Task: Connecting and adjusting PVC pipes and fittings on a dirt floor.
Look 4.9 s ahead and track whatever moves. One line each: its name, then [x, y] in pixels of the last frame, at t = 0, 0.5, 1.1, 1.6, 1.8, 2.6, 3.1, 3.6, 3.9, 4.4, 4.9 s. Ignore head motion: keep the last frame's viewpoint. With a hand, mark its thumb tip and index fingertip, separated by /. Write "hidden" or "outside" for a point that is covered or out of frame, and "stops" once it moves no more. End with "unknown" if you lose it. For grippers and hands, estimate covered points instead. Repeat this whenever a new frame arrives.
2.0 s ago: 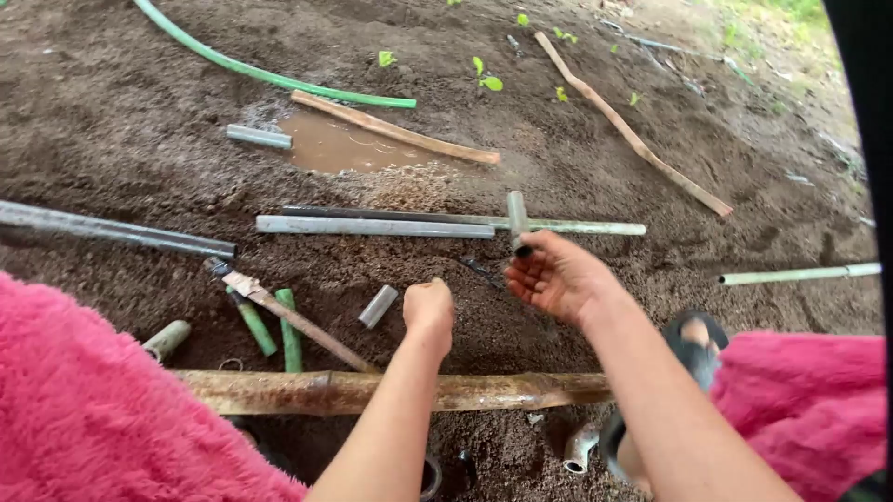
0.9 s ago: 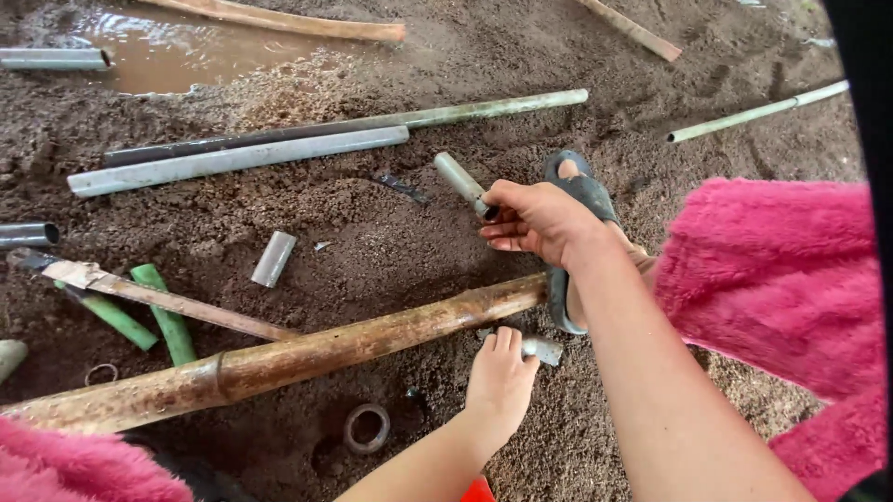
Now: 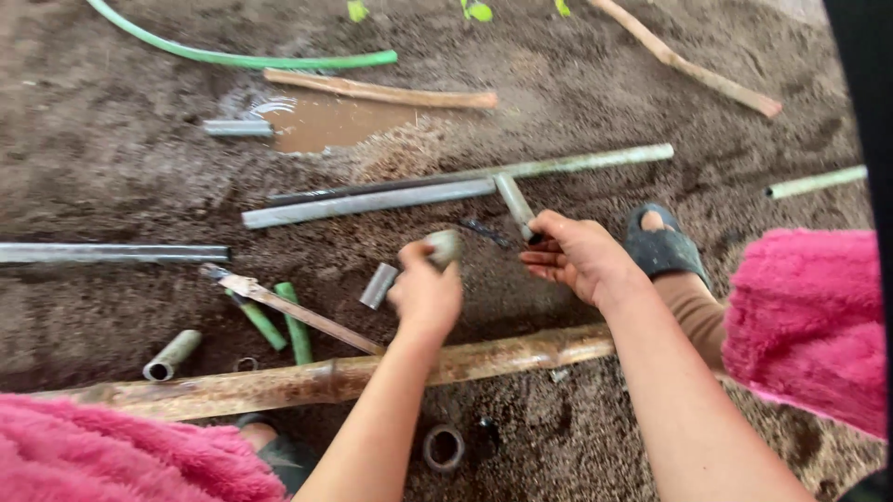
short grey pipe piece: [516, 206] [398, 241] [352, 268] [302, 272] [299, 263] [236, 237] [170, 204] [129, 216] [150, 231] [145, 220] [151, 221]
dirty whitish elbow fitting: [441, 248] [371, 296] [358, 296] stops
long grey pipe with dark end: [98, 252] [98, 252] [98, 252] [98, 252] [98, 252] [98, 252] outside outside outside outside outside
left hand: [456, 262]/[431, 253] [351, 313]/[361, 304] [253, 306]/[259, 309] [208, 304]/[216, 303] [216, 300]/[224, 303] [182, 263]/[208, 261] [157, 237]/[187, 259] [140, 260]/[169, 281] [151, 257]/[173, 280] [145, 255]/[167, 279] [138, 251]/[157, 277]
right hand: [532, 223]/[536, 235] [438, 236]/[445, 247] [395, 266]/[396, 277] [360, 284]/[360, 294] [358, 280]/[356, 294] [312, 265]/[313, 276] [262, 234]/[264, 228] [236, 277]/[225, 250] [232, 257]/[235, 279] [241, 269]/[238, 252] [245, 269]/[248, 260]

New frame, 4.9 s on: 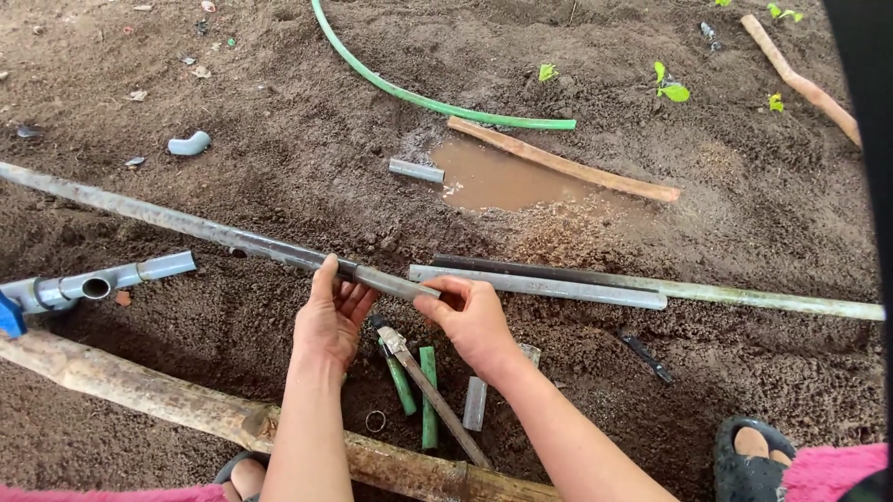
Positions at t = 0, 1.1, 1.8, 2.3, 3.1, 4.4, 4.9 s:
short grey pipe piece: [398, 286] [393, 287] [399, 296] [641, 310] [681, 327] stops
dirty whitish elbow fitting: [529, 356] [529, 356] [529, 356] [529, 356] [437, 310] [384, 290] [387, 308]
left hand: [328, 257]/[335, 282] [331, 259]/[338, 284] [333, 261]/[340, 285] [335, 267]/[344, 287] [327, 269]/[346, 275] [339, 269]/[351, 277] [342, 272]/[349, 285]
right hand: [416, 301]/[417, 291] [412, 283]/[416, 317] [428, 284]/[427, 310] [600, 338]/[646, 341] [433, 331]/[449, 304] [375, 306]/[393, 278] [382, 296]/[390, 311]

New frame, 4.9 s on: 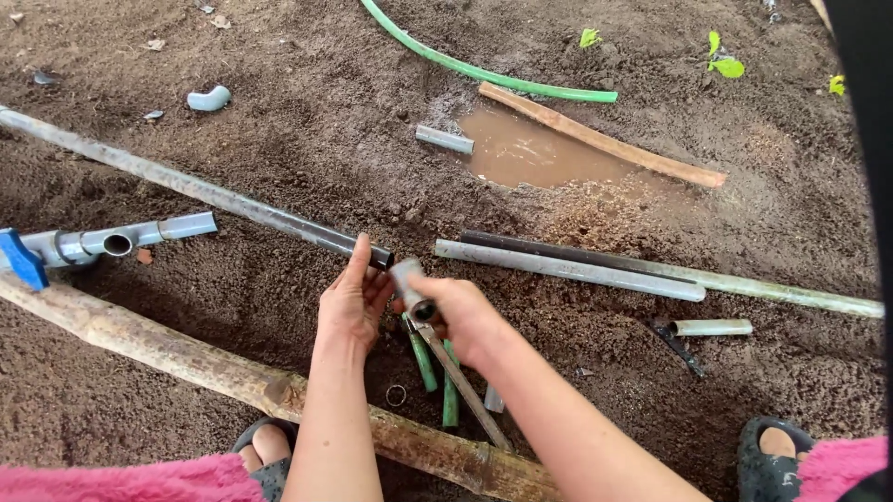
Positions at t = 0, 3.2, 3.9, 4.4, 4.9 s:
dirty whitish elbow fitting: [412, 287] [463, 314] stops
long grey pipe with dark end: [193, 185] [172, 223] stops
blue-grey elbow fitting: [209, 100] hidden [451, 271] [542, 350] [446, 313]
left hand: [361, 246]/[367, 260] [326, 174]/[323, 168] [435, 253]/[432, 232] [399, 309]/[397, 303] [362, 277]/[371, 281]
right hand: [404, 274]/[410, 289] [485, 310]/[459, 284] [466, 320]/[475, 247] [490, 326]/[493, 326] [466, 296]/[440, 298]

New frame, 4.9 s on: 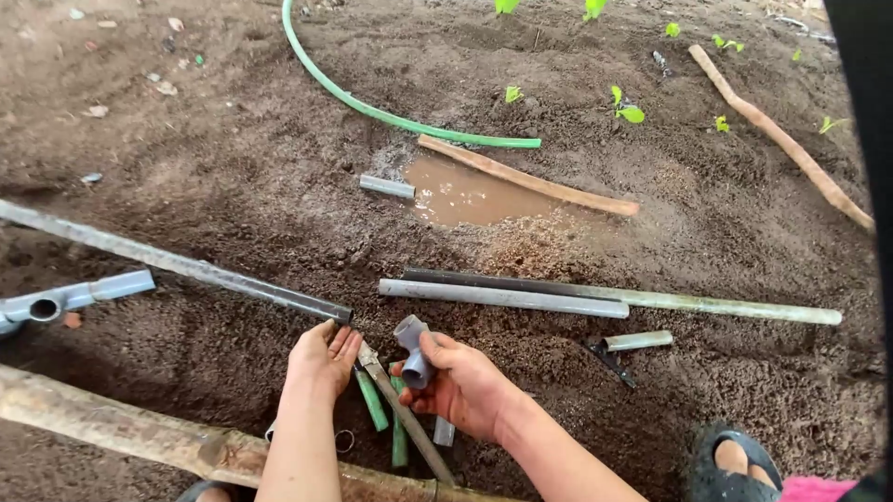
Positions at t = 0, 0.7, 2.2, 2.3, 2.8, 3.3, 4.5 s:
long grey pipe with dark end: [170, 261] [137, 213] [149, 230] [152, 228] [177, 227] [200, 213] [182, 233]
blue-grey elbow fitting: [414, 350] [366, 311] [345, 326] [346, 325] [352, 323] [368, 312] [369, 309]
left hand: [325, 323]/[333, 327] [321, 280]/[333, 298] [287, 279]/[274, 293] [287, 280]/[274, 294] [294, 279]/[283, 291] [298, 277]/[315, 279] [310, 280]/[310, 302]
right hand: [429, 335]/[404, 339] [356, 303]/[364, 305] [323, 336]/[332, 341] [325, 346]/[333, 345] [337, 350]/[351, 330] [373, 298]/[358, 327] [348, 316]/[372, 339]

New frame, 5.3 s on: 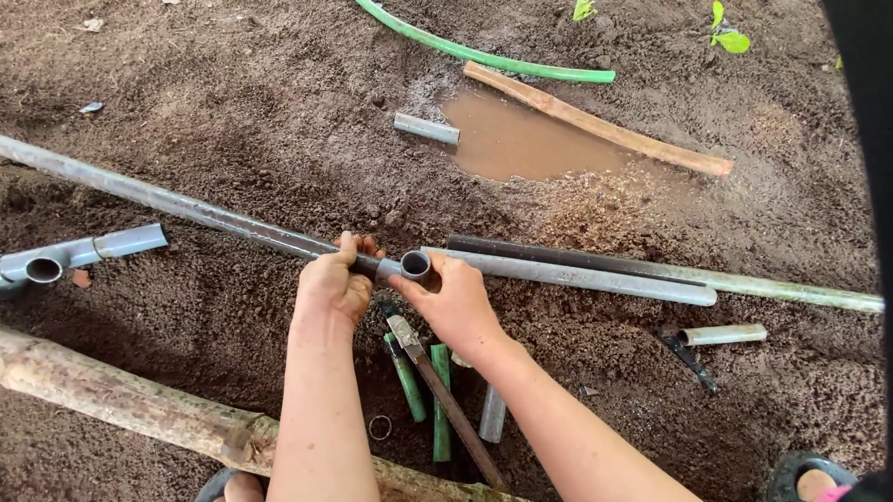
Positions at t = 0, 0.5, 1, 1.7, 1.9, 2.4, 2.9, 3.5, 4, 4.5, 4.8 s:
long grey pipe with dark end: [181, 206] [175, 199] [169, 208] [117, 205] [127, 203] [149, 206] [168, 220] [176, 224] [180, 218] stops
blue-grey elbow fitting: [406, 269] [409, 272] [398, 277] [381, 303] [380, 280] [384, 279] [383, 306] [391, 303] [409, 291] stops
left hand: [338, 234]/[337, 241] [328, 223]/[330, 233] [319, 236]/[316, 240] [295, 244]/[316, 245] [290, 243]/[313, 244] [283, 220]/[312, 246] [325, 244]/[305, 269] [328, 247]/[309, 264] [328, 238]/[308, 257] stops
right hand: [390, 282]/[406, 278] [411, 256]/[416, 285] [389, 290]/[407, 283] [396, 336]/[411, 307] [392, 340]/[408, 297] [418, 250]/[403, 290] [383, 288]/[389, 314] [368, 345]/[386, 321] [409, 318]/[416, 286] [400, 299]/[422, 254] [403, 280]/[414, 259]

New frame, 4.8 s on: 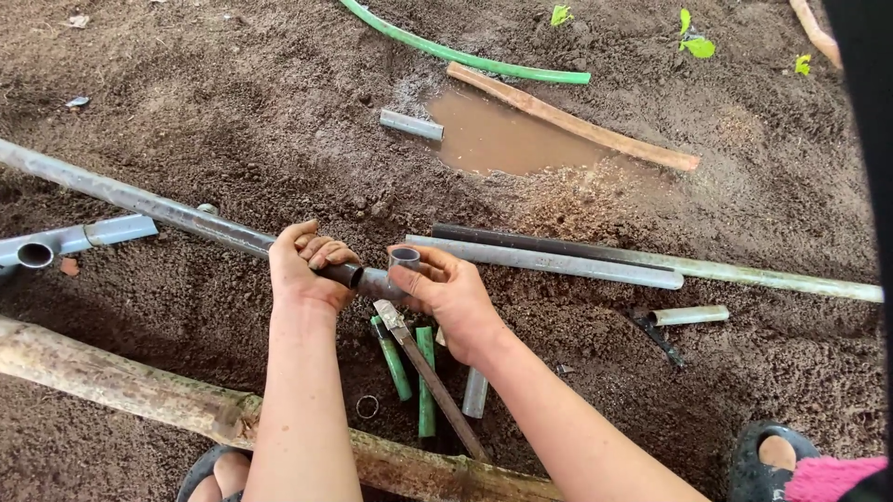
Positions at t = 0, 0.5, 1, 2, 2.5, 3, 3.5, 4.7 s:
long grey pipe with dark end: [167, 211] [167, 209] [170, 210] [171, 214] [165, 213] [166, 214] [188, 215] [191, 220]
blue-grey elbow fitting: [391, 278] [390, 278] [388, 279] [381, 274] [380, 284] [375, 289] [377, 277] [390, 279]
medium light grey pipe: [546, 261] [546, 261] [546, 261] [546, 261] [546, 261] [546, 261] [546, 261] [549, 283]
left hand: [311, 227]/[291, 246] [310, 223]/[294, 243] [311, 225]/[297, 245] [315, 234]/[300, 251] [318, 237]/[302, 256] [320, 240]/[304, 257] [279, 220]/[313, 240] [354, 249]/[371, 257]
right hand: [386, 267]/[396, 249] [397, 263]/[401, 252] [394, 262]/[399, 262] [362, 285]/[389, 270] [382, 256]/[380, 291] [373, 272]/[381, 286] [394, 247]/[372, 287] [556, 299]/[555, 278]

